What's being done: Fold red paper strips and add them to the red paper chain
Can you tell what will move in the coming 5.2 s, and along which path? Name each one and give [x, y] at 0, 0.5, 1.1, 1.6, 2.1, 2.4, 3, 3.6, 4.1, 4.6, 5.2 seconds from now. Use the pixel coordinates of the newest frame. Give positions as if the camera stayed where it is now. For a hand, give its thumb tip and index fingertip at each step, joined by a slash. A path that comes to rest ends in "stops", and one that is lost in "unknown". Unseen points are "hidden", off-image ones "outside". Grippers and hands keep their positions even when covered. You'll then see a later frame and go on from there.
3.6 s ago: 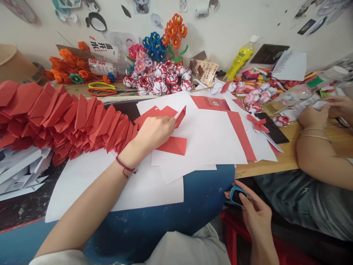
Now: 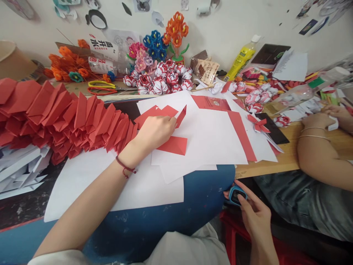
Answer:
partly folded red paper strip: [180, 117] [180, 117] [180, 117] [180, 117] [180, 117] [180, 117] [180, 117] [180, 117] [180, 117] [174, 105] [176, 106]
left hand: [172, 124]/[167, 129] [172, 124]/[167, 129] [172, 125]/[168, 130] [172, 125]/[168, 129] [172, 125]/[168, 130] [173, 125]/[168, 130] [172, 125]/[167, 129] [172, 125]/[167, 129] [172, 125]/[168, 130] [169, 112]/[169, 111] [168, 115]/[174, 111]

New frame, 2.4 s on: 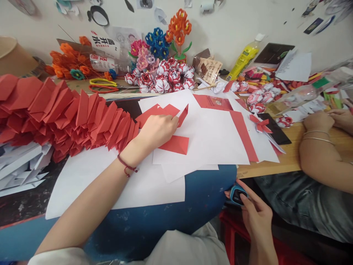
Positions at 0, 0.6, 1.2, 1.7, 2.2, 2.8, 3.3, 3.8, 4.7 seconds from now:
partly folded red paper strip: [182, 116] [182, 116] [182, 116] [182, 116] [176, 103] [178, 105] stops
left hand: [174, 124]/[169, 129] [174, 124]/[169, 128] [174, 124]/[169, 128] [174, 124]/[170, 129] [171, 110]/[171, 110] [171, 114]/[176, 110] [170, 114]/[176, 111] stops

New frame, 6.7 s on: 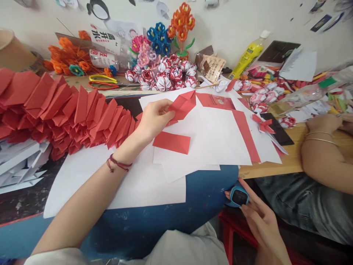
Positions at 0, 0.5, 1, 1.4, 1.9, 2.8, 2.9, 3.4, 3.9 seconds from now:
partly folded red paper strip: [182, 105] [182, 106] [183, 107] [183, 107] [183, 107] [184, 109] stops
blue smartwatch: [239, 197] [239, 196] [240, 196] [239, 197] [239, 196] [243, 204] [240, 207] [238, 207] [243, 206]
right hand: [242, 201]/[241, 181] [242, 201]/[241, 181] [242, 201]/[241, 182] [241, 202]/[241, 181] [241, 202]/[240, 181] [260, 191]/[241, 185] [256, 192]/[238, 188] [249, 194]/[238, 188] [239, 212]/[245, 187]

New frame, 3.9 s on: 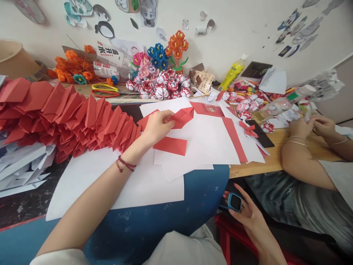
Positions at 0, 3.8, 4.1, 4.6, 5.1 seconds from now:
partly folded red paper strip: [181, 118] [174, 111] [176, 110] [180, 109] [175, 102]
blue smartwatch: [235, 202] [208, 105] stops
left hand: [173, 123]/[176, 123] [168, 114]/[171, 109] [169, 113]/[171, 104] unknown
right hand: [232, 207]/[236, 185] [209, 119]/[203, 112] [180, 94]/[176, 99] [189, 99]/[188, 105] [184, 101]/[181, 105]

